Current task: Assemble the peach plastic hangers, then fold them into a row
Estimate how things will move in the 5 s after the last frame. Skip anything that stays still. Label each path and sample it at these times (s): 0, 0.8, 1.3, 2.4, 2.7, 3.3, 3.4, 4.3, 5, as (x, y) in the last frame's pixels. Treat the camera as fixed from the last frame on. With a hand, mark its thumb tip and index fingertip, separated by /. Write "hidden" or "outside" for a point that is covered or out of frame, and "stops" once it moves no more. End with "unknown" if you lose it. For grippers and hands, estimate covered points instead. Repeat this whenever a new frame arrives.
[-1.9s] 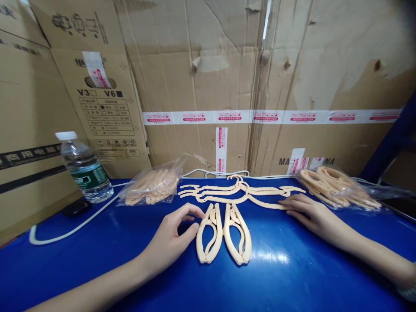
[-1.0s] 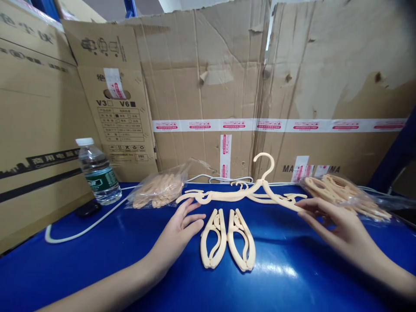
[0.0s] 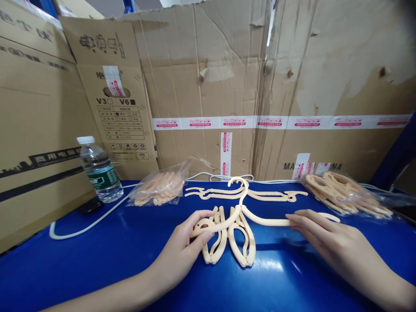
peach plastic folding hanger: (214, 239) (214, 239) (214, 239) (214, 239) (214, 239) (214, 239) (214, 239) (211, 230) (210, 230)
peach plastic folding hanger: (240, 211) (245, 214) (256, 268) (259, 253) (261, 263) (275, 240) (276, 243) (266, 239) (264, 235)
left hand: (213, 229)/(216, 217) (215, 225)/(216, 218) (230, 239)/(223, 214) (242, 288)/(249, 234) (246, 310)/(251, 242) (225, 285)/(247, 245) (229, 291)/(247, 249) outside/(250, 261) outside/(249, 258)
right hand: (304, 228)/(289, 221) (294, 216)/(285, 211) (283, 243)/(287, 246) (287, 282)/(260, 247) (291, 296)/(261, 256) (283, 257)/(268, 220) (282, 260)/(268, 219) (275, 269)/(258, 230) (280, 282)/(254, 256)

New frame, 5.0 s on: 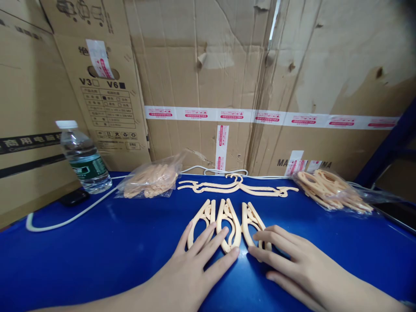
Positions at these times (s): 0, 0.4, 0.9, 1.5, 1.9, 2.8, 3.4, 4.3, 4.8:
left hand: outside/(240, 250) (226, 294)/(238, 240) (194, 249)/(212, 242) (194, 225)/(202, 221) (199, 222)/(202, 221) (199, 216)/(194, 216) (197, 213)/(192, 218) (189, 218)/(183, 231) (190, 220)/(186, 233)
right hand: (268, 273)/(244, 249) (269, 270)/(245, 244) (271, 265)/(248, 242) (271, 263)/(248, 239) (272, 263)/(247, 238) (274, 262)/(251, 239) (274, 259)/(253, 239) (276, 245)/(261, 236) (276, 243)/(263, 237)

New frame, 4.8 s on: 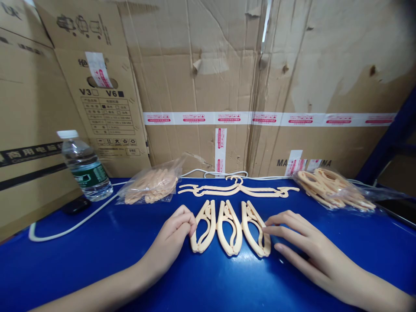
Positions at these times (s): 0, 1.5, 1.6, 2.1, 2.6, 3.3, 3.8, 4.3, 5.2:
peach plastic folding hanger: (239, 188) (243, 184) (245, 182) (258, 174) (242, 196) (235, 204) (235, 202) (235, 200) (238, 268)
left hand: (190, 225)/(187, 238) (187, 224)/(190, 243) (186, 224)/(190, 242) (189, 220)/(195, 226) (203, 226)/(193, 195) (204, 223)/(210, 208) (204, 223)/(210, 208) (206, 219)/(210, 210) (222, 238)/(210, 211)
right hand: (277, 246)/(264, 239) (282, 195)/(284, 199) (287, 195)/(290, 199) (297, 199)/(298, 201) (288, 214)/(285, 211) (308, 220)/(281, 208) (310, 221)/(283, 206) (287, 211)/(278, 205) (276, 282)/(254, 257)

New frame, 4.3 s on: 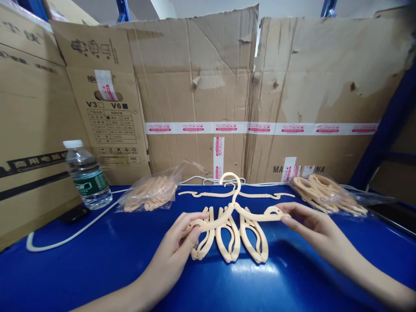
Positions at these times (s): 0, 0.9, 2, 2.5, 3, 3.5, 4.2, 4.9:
peach plastic folding hanger: (204, 237) (204, 237) (204, 237) (204, 237) (204, 237) (204, 226) (196, 215) (195, 217)
peach plastic folding hanger: (228, 235) (228, 235) (228, 235) (228, 235) (228, 235) (228, 230) (217, 216) (216, 218)
peach plastic folding hanger: (254, 236) (254, 236) (254, 236) (254, 236) (254, 236) (253, 232) (238, 217) (238, 219)
peach plastic folding hanger: (233, 206) (236, 272) (244, 253) (274, 226) (278, 233) (272, 225) (259, 215) (260, 218)
left hand: (205, 225)/(209, 217) (220, 243)/(209, 217) (230, 298)/(233, 234) (225, 296)/(229, 234) (228, 301)/(240, 256) (232, 304)/(236, 253) (220, 280)/(224, 231) (207, 260)/(210, 277)
right hand: (281, 216)/(273, 210) (272, 285)/(251, 261) (275, 285)/(252, 247) (280, 229)/(263, 216) (286, 261)/(267, 218) (280, 296)/(256, 229) (250, 269)/(237, 220) (266, 273)/(270, 290)

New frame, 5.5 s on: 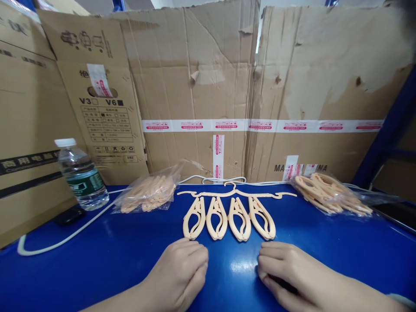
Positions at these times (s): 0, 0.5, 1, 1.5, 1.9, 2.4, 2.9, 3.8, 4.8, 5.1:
peach plastic folding hanger: (235, 192) (235, 192) (235, 192) (235, 192) (235, 190) (251, 172) (245, 182) (244, 185) (228, 209) (230, 207)
left hand: (204, 260)/(197, 281) (205, 263)/(192, 283) (199, 268)/(188, 283) (194, 266)/(194, 285) (195, 266)/(202, 266) (193, 254)/(190, 261) (191, 239)/(184, 238) (190, 232)/(185, 220) (204, 236)/(205, 226) (205, 236)/(209, 223)
right hand: (265, 278)/(273, 294) (264, 276)/(273, 295) (275, 207)/(273, 213) (269, 195)/(262, 194) (267, 191)/(268, 194) (292, 190)/(297, 192) (290, 211)/(290, 211) (290, 215)/(290, 213) (306, 228)/(279, 217) (287, 224)/(274, 206)

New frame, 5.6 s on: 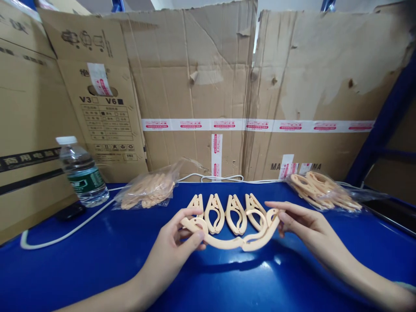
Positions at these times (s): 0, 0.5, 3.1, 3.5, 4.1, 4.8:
peach plastic folding hanger: (194, 210) (194, 210) (194, 210) (194, 210) (193, 210) (196, 194)
peach plastic folding hanger: (214, 214) (214, 214) (214, 214) (214, 214) (214, 210) (213, 192)
peach plastic folding hanger: (236, 214) (236, 214) (236, 214) (236, 214) (234, 212) (231, 195)
peach plastic folding hanger: (256, 211) (256, 211) (256, 211) (256, 211) (254, 210) (245, 192)
peach plastic folding hanger: (242, 242) (235, 257) (275, 211) (277, 214) (273, 209) (263, 193)
left hand: (208, 228)/(203, 214) (217, 239)/(206, 217) unknown
right hand: (276, 211)/(268, 204) (260, 268)/(247, 259) (273, 210)/(279, 213) (277, 212)/(274, 206) (256, 258)/(243, 217) (240, 216)/(236, 195)

